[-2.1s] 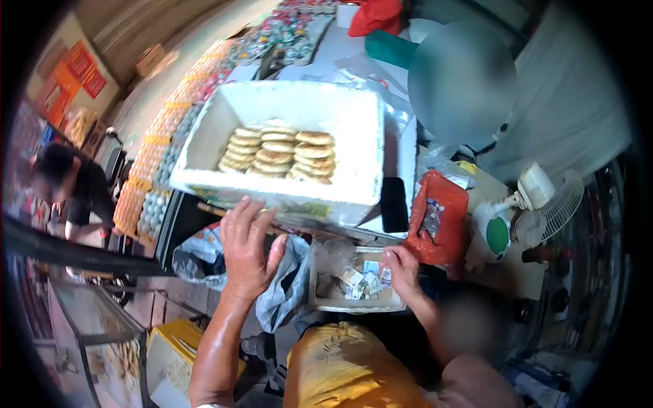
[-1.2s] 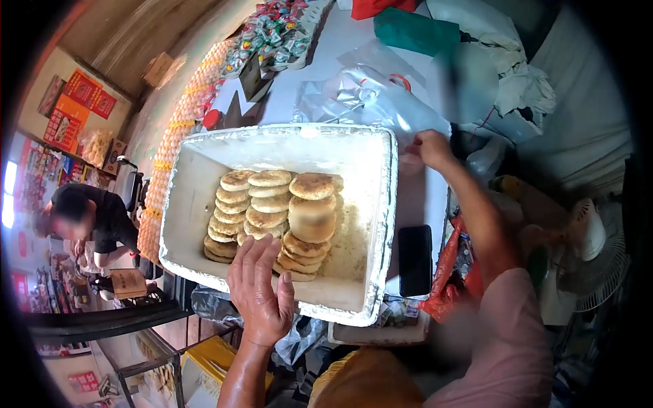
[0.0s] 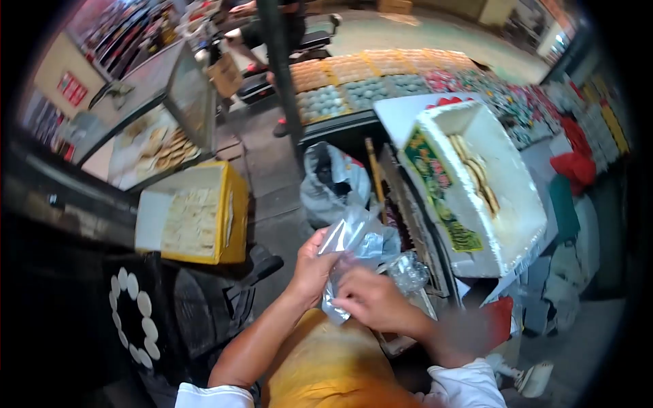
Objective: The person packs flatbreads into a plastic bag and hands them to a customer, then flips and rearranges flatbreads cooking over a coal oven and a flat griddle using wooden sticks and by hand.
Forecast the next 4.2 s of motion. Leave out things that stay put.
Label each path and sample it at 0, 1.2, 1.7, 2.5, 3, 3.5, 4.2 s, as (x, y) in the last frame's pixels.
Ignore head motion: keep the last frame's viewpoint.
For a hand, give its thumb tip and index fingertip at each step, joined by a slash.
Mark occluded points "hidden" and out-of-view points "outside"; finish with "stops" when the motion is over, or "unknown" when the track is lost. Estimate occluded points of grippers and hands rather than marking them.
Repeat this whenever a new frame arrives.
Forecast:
clear plastic bag: (342, 255) hidden hidden (89, 199) (91, 214) (117, 223) (167, 232)
left hand: (346, 252)/(342, 231) (188, 343)/(173, 320) (173, 267)/(175, 263) (154, 221)/(154, 220) (169, 241)/(174, 247) (191, 281)/(191, 281) (205, 263)/(203, 262)
right hand: (342, 305)/(344, 297) (171, 338)/(170, 335) (173, 257)/(174, 262) (161, 220)/(161, 223) (162, 231)/(167, 238) (185, 240)/(188, 237) (212, 206)/(210, 192)

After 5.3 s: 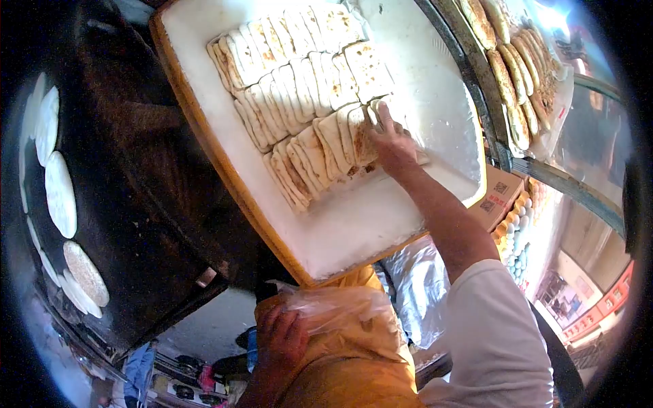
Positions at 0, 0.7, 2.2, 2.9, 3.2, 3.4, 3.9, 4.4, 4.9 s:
clear plastic bag: (329, 308) (330, 305) (314, 313) outside hidden hidden hidden hidden hidden
stack of rectangular flatbreads: (367, 128) (376, 124) (386, 120) (519, 345) (541, 352) outside hidden hidden hidden
left hand: (302, 327)/(301, 318) (304, 323)/(301, 315) (318, 338)/(311, 334) unknown
right hand: (381, 138)/(366, 121) (345, 150)/(370, 122) (397, 132)/(416, 125) unknown

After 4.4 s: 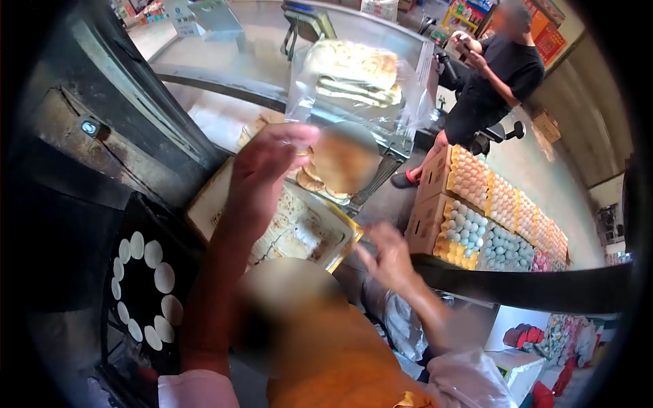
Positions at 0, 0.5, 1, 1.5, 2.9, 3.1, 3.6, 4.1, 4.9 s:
clear plastic bag: (352, 90) (352, 90) (352, 90) (352, 90) (352, 90) (352, 90) (352, 90) (352, 90) (372, 67)
stack of round golden flatbreads: (328, 155) (328, 155) (328, 155) hidden hidden hidden (305, 173) (353, 243) (412, 211)
left hand: (288, 147)/(300, 130) (261, 181)/(262, 179) (298, 176)/(293, 174) (308, 169)/(305, 172) (322, 151)/(311, 146) (321, 150)/(311, 144) (305, 163)/(297, 153) (347, 246)/(343, 214) outside
right hand: (360, 250)/(365, 234) (367, 300)/(370, 289) (358, 290)/(360, 280) (361, 290)/(362, 282) (378, 308)/(382, 304) (379, 308)/(382, 302) (356, 304)/(360, 295) (369, 250)/(358, 231) (456, 191)/(420, 174)

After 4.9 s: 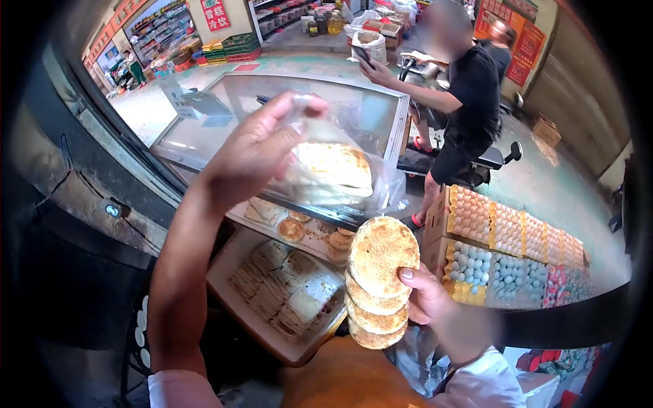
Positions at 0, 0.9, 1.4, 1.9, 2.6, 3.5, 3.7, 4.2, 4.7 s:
clear plastic bag: (332, 163) (299, 176) (299, 168) (311, 147) (330, 160) (331, 183) (330, 176) (332, 164) (327, 175)
stack of rectangular flatbreads: (332, 171) (332, 171) (332, 171) (336, 168) (351, 182) (331, 200) (328, 202) (336, 188) (324, 196)
stack of round golden flatbreads: (381, 280) (312, 169) (276, 159) (279, 153) (305, 163) (330, 154) (324, 152) (326, 141) hidden
left hand: (299, 122)/(317, 111) (263, 156)/(284, 156) (236, 140)/(238, 106) (226, 74)/(235, 78) (268, 88)/(280, 87) (321, 114)/(326, 99) (319, 102)/(328, 97) (311, 100)/(322, 90) (343, 137)/(334, 94)
right hand: (402, 271)/(376, 255) (329, 132)/(299, 141) (329, 216)/(332, 178) (377, 85)/(380, 83) (373, 99)/(366, 101) (372, 140)/(363, 140) (351, 114)/(344, 118) (338, 102)/(335, 106) (345, 102)/(348, 95)

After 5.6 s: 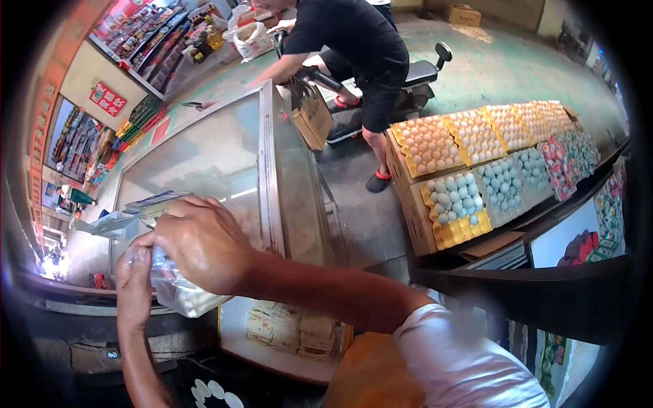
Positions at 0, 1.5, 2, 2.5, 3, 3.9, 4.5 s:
clear plastic bag: (184, 280) (164, 273) (160, 264) (152, 274) (161, 283) (182, 277) (125, 246)
stack of rectangular flatbreads: (191, 294) (190, 287) (177, 285) (195, 289) (196, 283) (198, 294) (252, 179)
stack of round golden flatbreads: hidden (155, 247) (141, 244) (158, 238) hidden hidden (201, 181)
left hand: (145, 248)/(159, 238) (162, 285)/(149, 268) (170, 265)/(165, 252) (179, 264)/(169, 264) (169, 248)/(163, 245) (165, 271)/(157, 270) (185, 267)/(174, 259)
right hand: (167, 244)/(169, 241) (173, 228)/(174, 226) (161, 253)/(142, 247) (190, 253)/(179, 247) (173, 240)/(168, 232) (181, 249)/(180, 242) (227, 118)/(232, 127)

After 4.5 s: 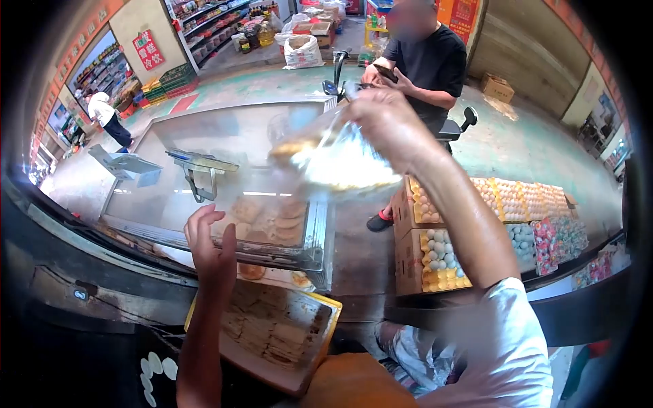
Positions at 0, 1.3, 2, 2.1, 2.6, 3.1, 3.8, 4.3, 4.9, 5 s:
clear plastic bag: (337, 158) (376, 161) (382, 173) (382, 172) (380, 169) (399, 144) (399, 144) (399, 144) hidden hidden
stack of rectangular flatbreads: (349, 168) (368, 156) (374, 169) (373, 169) (372, 169) hidden hidden (378, 273) hidden hidden
left hand: (227, 228)/(219, 215) (255, 214)/(247, 202) (254, 216)/(248, 203) (254, 215)/(248, 202) (250, 215)/(246, 204) (247, 238)/(229, 229) outside outside outside outside
right hand: (348, 115)/(350, 123) (390, 150)/(390, 155) (396, 160)/(396, 163) (397, 159)/(396, 162) (399, 153)/(398, 154) (402, 168)/(406, 158) outside outside outside outside

